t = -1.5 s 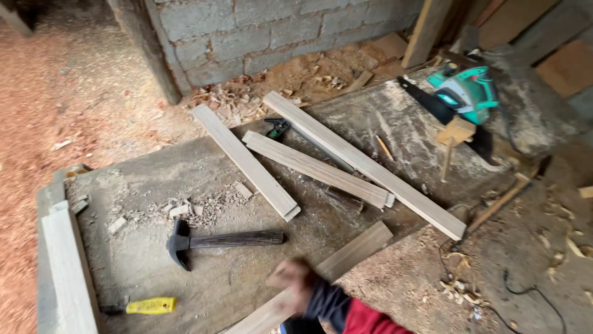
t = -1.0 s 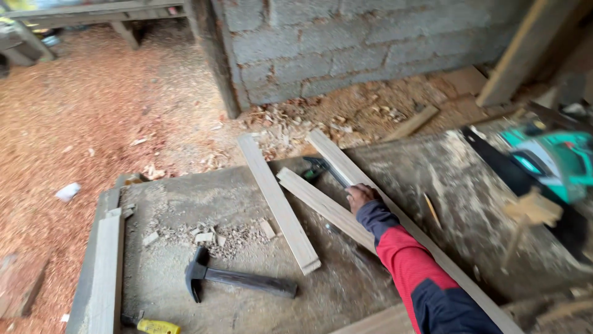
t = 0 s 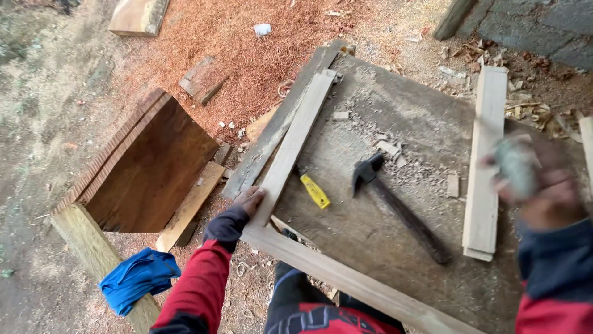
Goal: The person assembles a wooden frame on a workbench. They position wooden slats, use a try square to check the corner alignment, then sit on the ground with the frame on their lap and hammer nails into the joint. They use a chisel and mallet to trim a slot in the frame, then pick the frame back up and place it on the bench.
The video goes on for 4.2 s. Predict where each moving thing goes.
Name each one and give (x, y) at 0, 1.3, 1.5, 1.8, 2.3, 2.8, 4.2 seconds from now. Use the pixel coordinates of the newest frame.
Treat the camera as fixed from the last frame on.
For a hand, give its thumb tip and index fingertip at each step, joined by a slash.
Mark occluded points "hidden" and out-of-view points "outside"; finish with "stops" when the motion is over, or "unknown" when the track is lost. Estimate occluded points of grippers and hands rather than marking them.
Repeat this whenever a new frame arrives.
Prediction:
L-shaped pale wooden frame: (290, 153) (285, 162) (285, 162) (286, 157) (290, 157) (292, 160) (298, 165)
claw hammer with dark wooden handle: (397, 204) (397, 204) (397, 204) (397, 204) (397, 204) (397, 204) (380, 176)
combination square with steel blade: (515, 167) (230, 189) (225, 188) (229, 190) (230, 187) (230, 187) (247, 189)
left hand: (263, 191)/(264, 192) (239, 228)/(246, 221) (232, 232)/(240, 224) (235, 237)/(243, 230) (240, 235)/(247, 227) (253, 231)/(256, 226) (258, 233)/(256, 229)
right hand: (503, 172)/(498, 172) (247, 250)/(252, 238) (238, 261)/(248, 240) (248, 267)/(255, 245) (244, 258)/(254, 239) (245, 259)/(250, 246) (381, 186)/(387, 193)

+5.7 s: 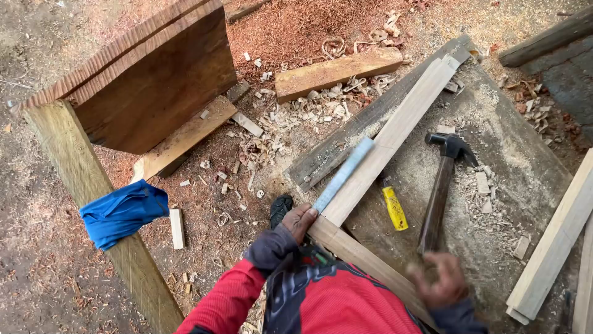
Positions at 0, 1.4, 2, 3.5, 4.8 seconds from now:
L-shaped pale wooden frame: (382, 153) (374, 157) (380, 160) (369, 153) (372, 151)
claw hammer with dark wooden handle: (440, 190) (440, 190) (440, 190) (440, 174) (445, 176)
combination square with steel blade: (335, 186) (324, 184) (330, 184) (323, 181) (329, 175)
left hand: (315, 212)/(314, 220) (316, 220)/(315, 206) (320, 217)/(317, 210) (319, 212)/(315, 214) (314, 199)/(319, 205)
right hand: (413, 266)/(431, 254) (373, 296)/(398, 283) (417, 211)/(444, 206) (419, 188)/(424, 187) (352, 266)/(362, 237)

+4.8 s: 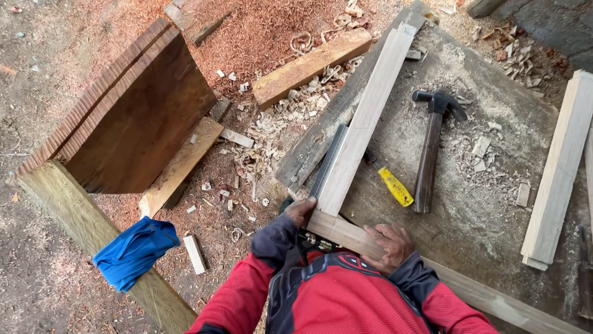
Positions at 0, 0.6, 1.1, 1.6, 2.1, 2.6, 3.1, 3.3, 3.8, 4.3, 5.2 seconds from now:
L-shaped pale wooden frame: (357, 139) (357, 141) (361, 137) (365, 139) (360, 149) (367, 137) (362, 143) (363, 145) (368, 143) (368, 145) (364, 138)
claw hammer with dark wooden handle: (431, 147) (431, 147) (431, 147) (431, 147) (431, 147) (431, 147) (439, 140) (451, 130) (416, 11) (422, 22) (463, 145)
combination square with steel blade: (322, 173) (322, 177) (324, 175) (328, 177) (328, 175) (326, 182) (328, 179) (332, 180) (337, 186) (337, 187) (326, 178)
left hand: (313, 200)/(320, 205) (312, 196)/(319, 206) (314, 200)/(313, 207) (316, 198)/(313, 207) (317, 199)/(314, 206) (337, 229)/(329, 217) (334, 224)/(332, 216) (338, 225)/(335, 216) (341, 225)/(337, 218) (340, 224)/(336, 221) (333, 220)/(328, 214)
right hand: (365, 257)/(367, 226) (365, 260)/(368, 228) (368, 257)/(371, 227) (350, 271)/(360, 263) (335, 250)/(331, 247) (339, 245)/(333, 242) (430, 148)/(459, 142) (435, 140)/(455, 132) (384, 25)/(384, 15) (390, 29)/(394, 29) (436, 165)/(463, 150)

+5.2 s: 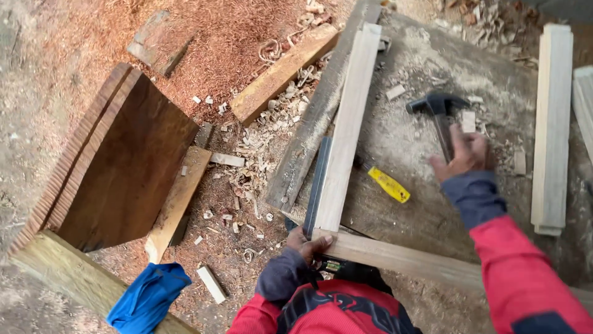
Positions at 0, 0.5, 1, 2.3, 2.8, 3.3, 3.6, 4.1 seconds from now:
L-shaped pale wooden frame: (345, 147) (347, 136) (346, 144) (344, 150) (354, 149) (427, 163) (435, 178) (438, 132)
combination square with steel blade: (315, 195) (315, 189) (318, 186) (304, 202) (304, 203) (341, 188) (311, 155) (331, 150)
left hand: (330, 239)/(324, 231) (329, 234)/(322, 227) (314, 212)/(318, 227) (309, 237)/(312, 224) (321, 253)/(325, 231) (330, 251)/(340, 225) (329, 214)/(333, 183) (365, 196)/(361, 148)
right hand: (422, 163)/(445, 143) (338, 268)/(357, 226) (334, 273)/(357, 229) (366, 267)/(377, 238) (368, 272)/(384, 246) (408, 212)/(444, 147) (383, 191)/(416, 166) (377, 259)/(364, 191)

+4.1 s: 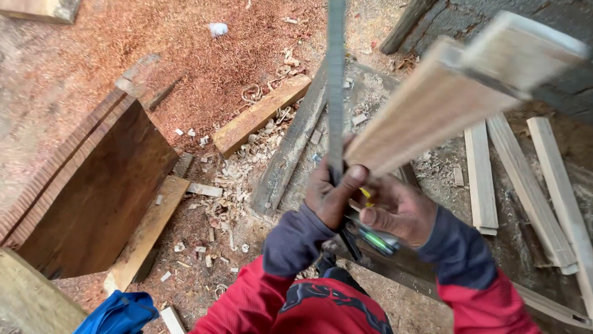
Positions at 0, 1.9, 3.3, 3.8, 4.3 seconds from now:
L-shaped pale wooden frame: (408, 125) (363, 296) (432, 121) (429, 106) (438, 110)
claw hammer with dark wooden handle: (409, 162) (409, 162) (483, 45) outside outside
combination square with steel blade: (335, 130) (419, 113) (430, 144) stops
left hand: (358, 173)/(351, 144) (349, 303)/(362, 307) (463, 133)/(427, 102) (458, 130)/(423, 76) (460, 132)/(433, 90)
right hand: (372, 211)/(357, 170) (433, 138)/(432, 134) (478, 83)/(470, 67) unknown

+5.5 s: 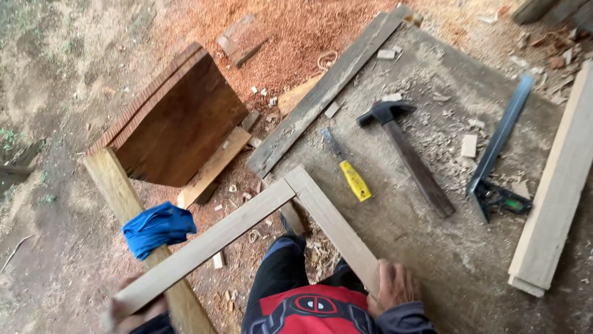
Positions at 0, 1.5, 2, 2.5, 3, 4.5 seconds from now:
L-shaped pale wooden frame: (222, 232) (207, 136) (151, 183) (165, 122) (161, 109) (174, 92)
claw hammer with dark wooden handle: (408, 156) (408, 156) (408, 156) (401, 158) (354, 204) (350, 221)
left hand: (107, 314)/(116, 296) (118, 112)/(123, 113) (91, 81)/(105, 92) (187, 97)/(135, 63) (196, 107)/(132, 71) (212, 112)/(129, 67)
right hand: (372, 293)/(381, 258) (365, 302)/(366, 264) (407, 200)/(420, 183) (396, 178)/(407, 167) (359, 231)/(366, 219) (353, 236)/(361, 219)

